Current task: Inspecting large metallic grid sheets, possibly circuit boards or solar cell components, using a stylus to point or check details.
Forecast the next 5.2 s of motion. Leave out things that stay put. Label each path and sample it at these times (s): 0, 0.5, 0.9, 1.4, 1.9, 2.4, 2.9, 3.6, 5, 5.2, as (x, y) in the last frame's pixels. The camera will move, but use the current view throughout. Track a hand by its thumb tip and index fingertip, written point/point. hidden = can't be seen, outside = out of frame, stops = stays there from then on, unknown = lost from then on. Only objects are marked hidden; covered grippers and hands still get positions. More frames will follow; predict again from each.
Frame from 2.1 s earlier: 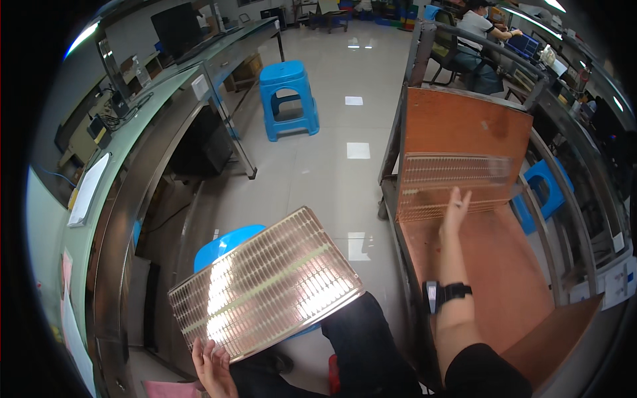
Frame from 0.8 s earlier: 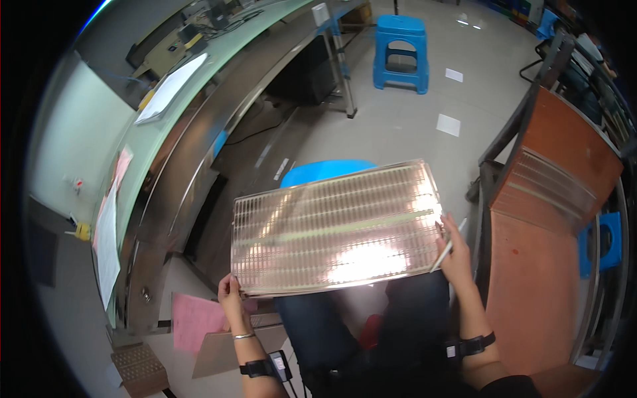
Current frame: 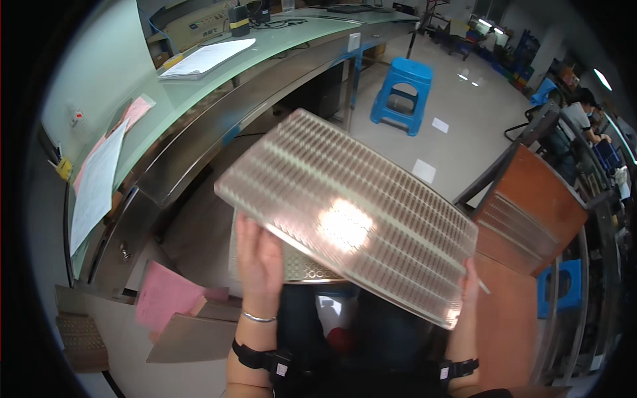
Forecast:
shiny copper grid circuit sheet: (356, 210) (369, 208) (371, 220) (367, 228) (376, 217) (406, 192) (398, 222) (382, 250) (384, 270) (367, 267)
white stylus: (482, 285) (484, 263) (478, 266) (474, 274) (481, 273) (474, 260) (535, 271) (513, 273) hidden (506, 274)
left hand: (256, 223)/(256, 201) (307, 225)/(316, 207) (309, 227)/(320, 210) (299, 230)/(310, 216) (306, 242)/(312, 222) (268, 255)/(301, 230) (268, 263)/(274, 252) (225, 265)/(231, 258) (216, 253)/(216, 244) (215, 238)/(221, 224)
right hand: (469, 260)/(459, 254) (480, 246)/(460, 235) (454, 241)/(437, 236) (451, 248)/(434, 242) (458, 249)/(444, 251) (462, 236)/(456, 217) (530, 240)/(521, 226) (499, 247)/(486, 242) (492, 249)/(493, 244) (497, 249)/(489, 238)

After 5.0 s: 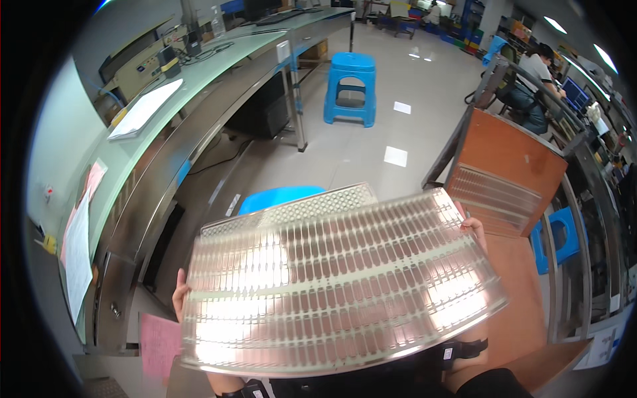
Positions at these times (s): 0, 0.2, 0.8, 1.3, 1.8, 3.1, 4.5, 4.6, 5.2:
shiny copper grid circuit sheet: (338, 282) (321, 282) (283, 215) (323, 232) (319, 235) (353, 210) (339, 223) (343, 229) (341, 238)
white stylus: hidden (481, 252) (421, 284) (437, 243) (434, 254) (452, 258) (455, 246) (448, 247) (442, 247)
left hand: (187, 297)/(185, 287) (183, 283)/(185, 268) (269, 285)/(266, 262) (268, 268)/(273, 249) (264, 272)/(267, 254) (226, 293)/(252, 264) (269, 259)/(274, 235) (268, 255)/(273, 232) (264, 248)/(270, 228)
right hand: (460, 230)/(459, 225) (465, 229)/(454, 219) (402, 265)/(390, 251) (404, 231)/(388, 224) (402, 239)/(385, 229) (427, 230)/(417, 212) (432, 229)/(411, 218) (423, 232)/(404, 220) (414, 231)/(400, 215)

